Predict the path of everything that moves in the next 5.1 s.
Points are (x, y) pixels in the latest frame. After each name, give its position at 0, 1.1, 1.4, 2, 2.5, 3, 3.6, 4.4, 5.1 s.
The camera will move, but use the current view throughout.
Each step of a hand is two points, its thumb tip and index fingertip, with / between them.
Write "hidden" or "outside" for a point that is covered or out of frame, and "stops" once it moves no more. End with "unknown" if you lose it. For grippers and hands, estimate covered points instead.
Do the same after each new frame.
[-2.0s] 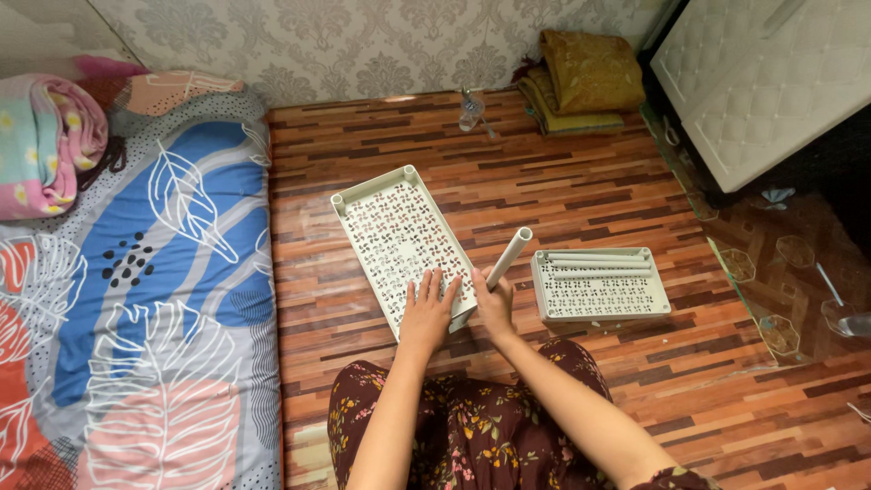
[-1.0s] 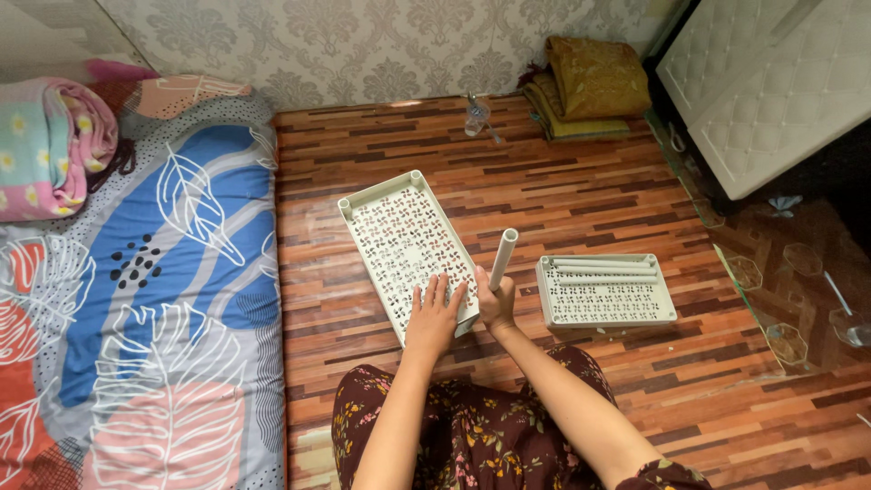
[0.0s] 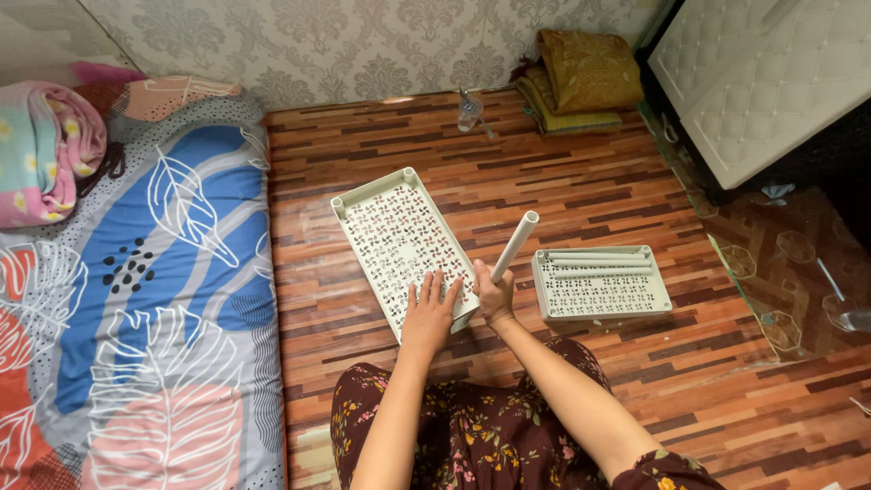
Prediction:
white plastic tube: (509, 252) (509, 252) (491, 264) (485, 267) (483, 264) (483, 277) (486, 254) (488, 271) (511, 258)

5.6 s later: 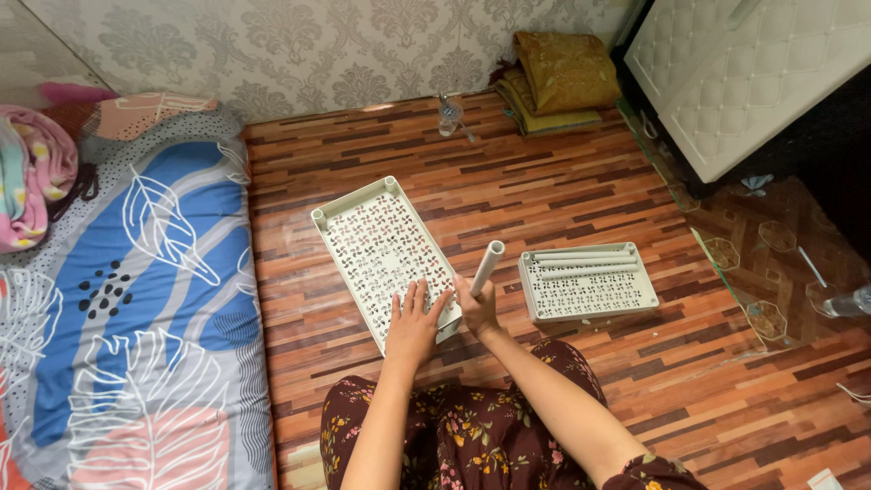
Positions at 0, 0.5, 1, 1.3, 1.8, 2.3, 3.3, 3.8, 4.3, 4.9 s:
white plastic tube: (482, 274) (545, 260) (592, 287) (590, 290) (585, 278) stops
left hand: (428, 328)/(448, 289) (424, 328)/(447, 287) (414, 322)/(444, 281) (422, 321)/(449, 277) (419, 325)/(449, 279) (418, 326)/(445, 285) (411, 348)/(394, 325) (435, 327)/(427, 313) (428, 336)/(426, 323) (427, 334)/(421, 322)
right hand: (458, 276)/(461, 301) (506, 262)/(510, 288) (566, 282)/(563, 286) (571, 281)/(568, 284) (572, 292)/(567, 288) (517, 294)/(511, 292) (465, 310)/(467, 285) (438, 321)/(443, 320) (425, 332)/(421, 328) (427, 334)/(420, 330)

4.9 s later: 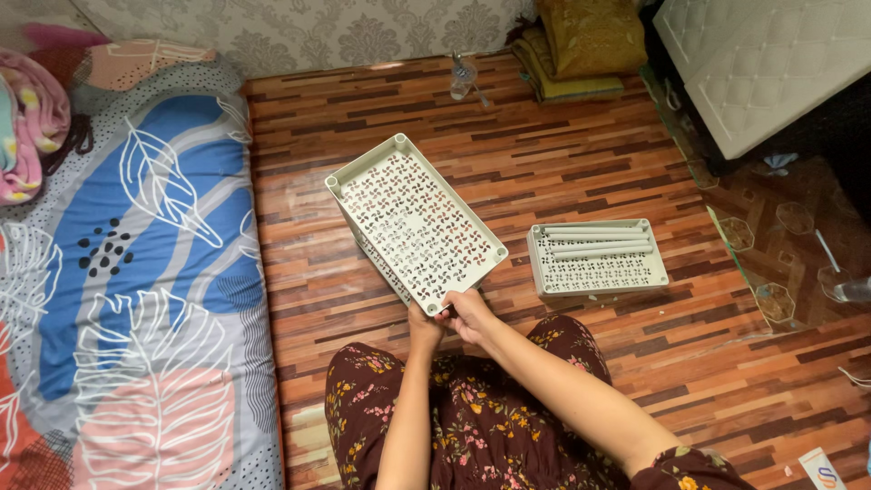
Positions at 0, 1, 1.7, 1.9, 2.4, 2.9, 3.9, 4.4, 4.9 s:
white perforated tiered plastic rack: (414, 222) (410, 223) (417, 219) (420, 217) (417, 215) (418, 218) (405, 249) (407, 241) (415, 205)
left hand: (443, 301)/(436, 289) (443, 307)/(442, 292) (470, 302)/(467, 287) (473, 298)/(471, 283) (471, 296)/(467, 281) (473, 295)/(471, 281) (489, 328)/(487, 310) (489, 305)/(489, 304) (473, 281)/(474, 269)
right hand: (444, 301)/(437, 296) (444, 301)/(439, 296) (462, 292)/(458, 289) (464, 291)/(457, 285) (457, 289)/(455, 283) (460, 285)/(453, 277) (477, 296)/(470, 295) (474, 289)/(470, 291) (468, 260)/(463, 260)

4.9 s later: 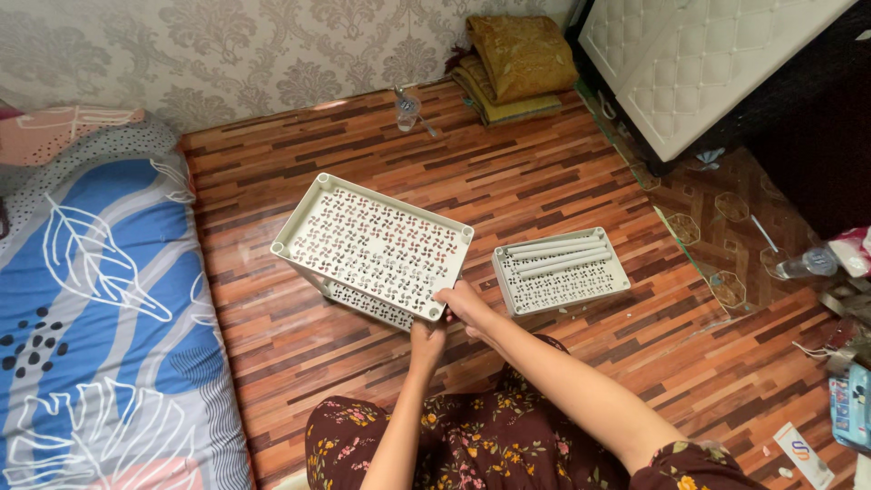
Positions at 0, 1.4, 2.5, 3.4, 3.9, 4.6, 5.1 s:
white perforated tiered plastic rack: (376, 246) (370, 254) (372, 258) (377, 257) (361, 263) (352, 289) (371, 256)
left hand: (444, 315)/(444, 303) (423, 333)/(421, 320) (426, 326)/(427, 326) (431, 328)/(432, 326) (403, 344)/(395, 332) (446, 345)/(439, 342) (444, 327)/(439, 311)
right hand: (437, 296)/(432, 296) (420, 327)/(412, 320) (405, 338)/(405, 322) (415, 333)/(416, 320) (447, 280)/(444, 283) (427, 331)/(432, 323) (431, 307)/(435, 300)

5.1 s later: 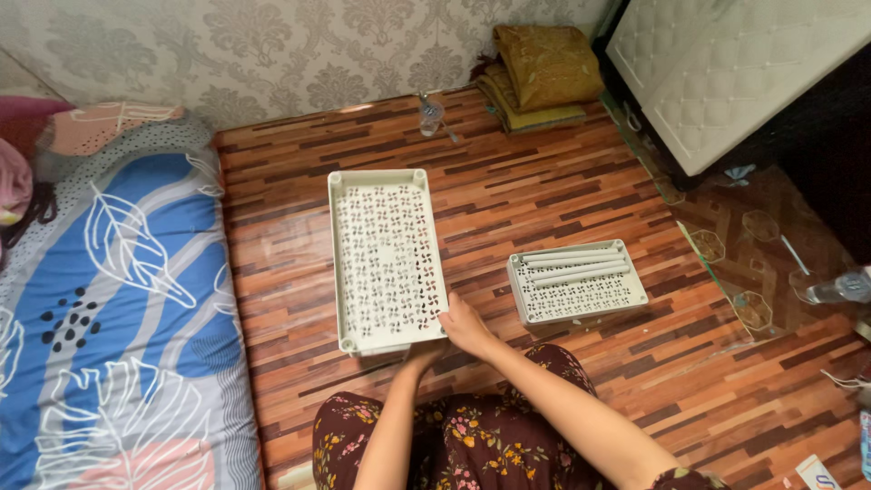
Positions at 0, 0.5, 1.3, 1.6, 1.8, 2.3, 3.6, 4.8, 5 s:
white perforated tiered plastic rack: (386, 256) (399, 250) (385, 256) (387, 255) (384, 253) (403, 250) (425, 250) (431, 255) (431, 255)
left hand: (454, 331)/(450, 314) (450, 323)/(444, 306) (420, 330)/(414, 322) (419, 329)/(415, 323) (420, 332)/(416, 323) (419, 327)/(420, 324) (426, 329)/(417, 312) (369, 283)/(360, 270) (365, 282)/(359, 270)
right hand: (442, 310)/(446, 303) (437, 312)/(446, 300) (412, 321)/(403, 327) (413, 314)/(405, 320) (412, 311)/(405, 322) (419, 315)/(407, 320) (428, 309)/(452, 290) (319, 290)/(334, 282) (320, 288)/(335, 283)

